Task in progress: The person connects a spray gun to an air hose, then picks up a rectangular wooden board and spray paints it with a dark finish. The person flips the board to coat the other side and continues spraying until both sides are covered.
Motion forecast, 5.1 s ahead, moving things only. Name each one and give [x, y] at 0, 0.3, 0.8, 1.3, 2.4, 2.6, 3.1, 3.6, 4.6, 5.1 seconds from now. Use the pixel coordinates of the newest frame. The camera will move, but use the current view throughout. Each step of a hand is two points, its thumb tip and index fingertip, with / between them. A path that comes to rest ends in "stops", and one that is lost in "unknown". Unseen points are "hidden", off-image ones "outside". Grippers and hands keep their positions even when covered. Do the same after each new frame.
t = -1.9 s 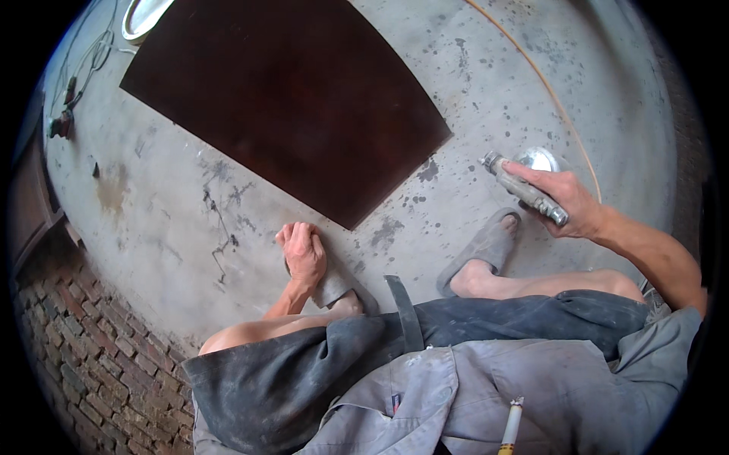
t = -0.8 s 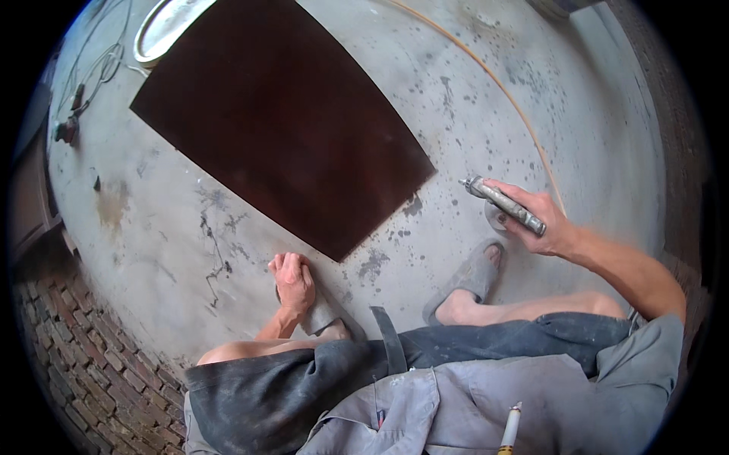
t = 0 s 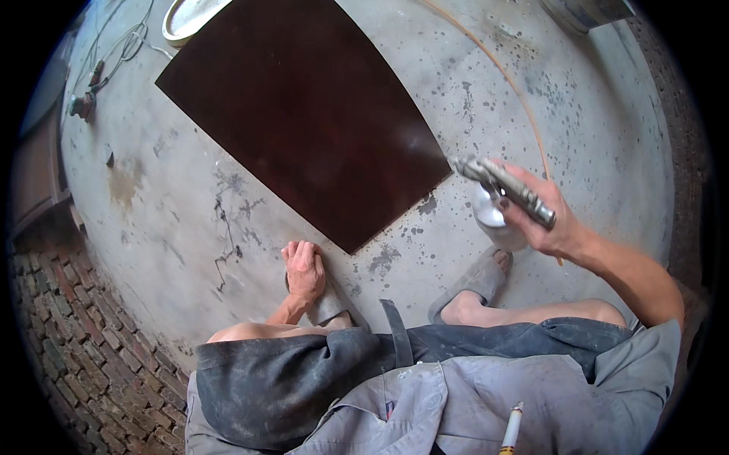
metal spray gun with paint cup and hose: [503, 199] [488, 209] [463, 161] [448, 207] [356, 167] [395, 224] [358, 230] [383, 267] [251, 118] [223, 51]
right hand: [500, 205]/[489, 162] [485, 215]/[469, 176] [465, 165]/[445, 124] [458, 216]/[433, 170] [355, 188]/[336, 136] [394, 237]/[369, 190] [354, 244]/[332, 194] [381, 276]/[353, 237] [209, 109]/[241, 107] [184, 6]/[229, 29]

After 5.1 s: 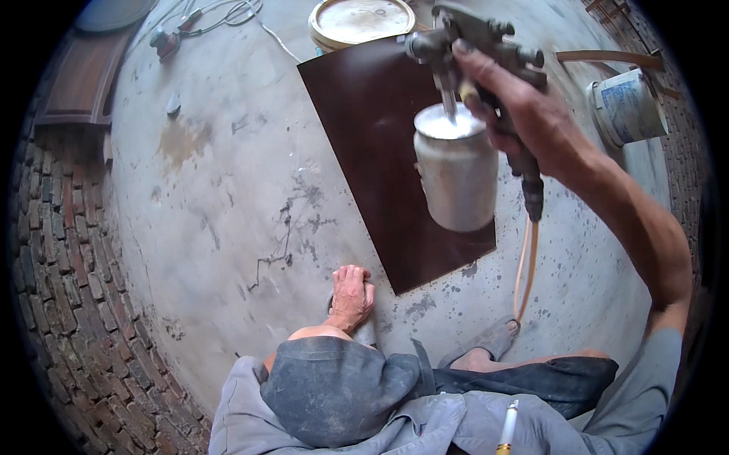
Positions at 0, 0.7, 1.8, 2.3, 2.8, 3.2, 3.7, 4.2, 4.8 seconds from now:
metal spray gun with paint cup and hose: [461, 108] [509, 146] [547, 102] [555, 140] [561, 200] [550, 284] [547, 142] [540, 235] [524, 182]
right hand: [461, 55]/[464, 92] [506, 105]/[508, 137] [551, 57]/[548, 89] [546, 99]/[549, 132] [566, 180]/[567, 208] [546, 270]/[541, 269] [547, 95]/[548, 132] [540, 229]/[533, 229] [520, 157]/[520, 182]

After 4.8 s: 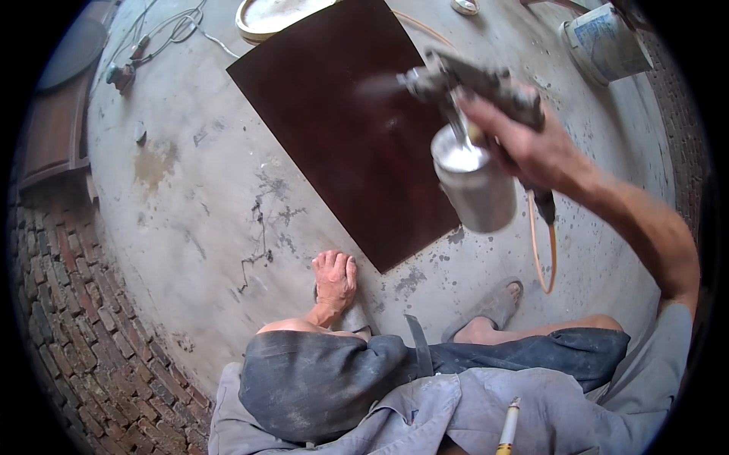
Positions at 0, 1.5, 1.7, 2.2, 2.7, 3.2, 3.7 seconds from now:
metal spray gun with paint cup and hose: [470, 131] [364, 107] [416, 207] [466, 287] [546, 145] [531, 127] [536, 125]
left hand: [350, 262]/[347, 260] [351, 261]/[349, 258] [349, 264]/[348, 259] [341, 268]/[342, 261] [222, 65]/[223, 63] [259, 37]/[250, 54] [227, 47]/[218, 59]
right hand: [457, 103]/[469, 133] [329, 81]/[350, 97] [401, 216]/[382, 180] [467, 296]/[446, 265] [552, 152]/[552, 126] [539, 127]/[536, 105] [549, 127]/[539, 124]

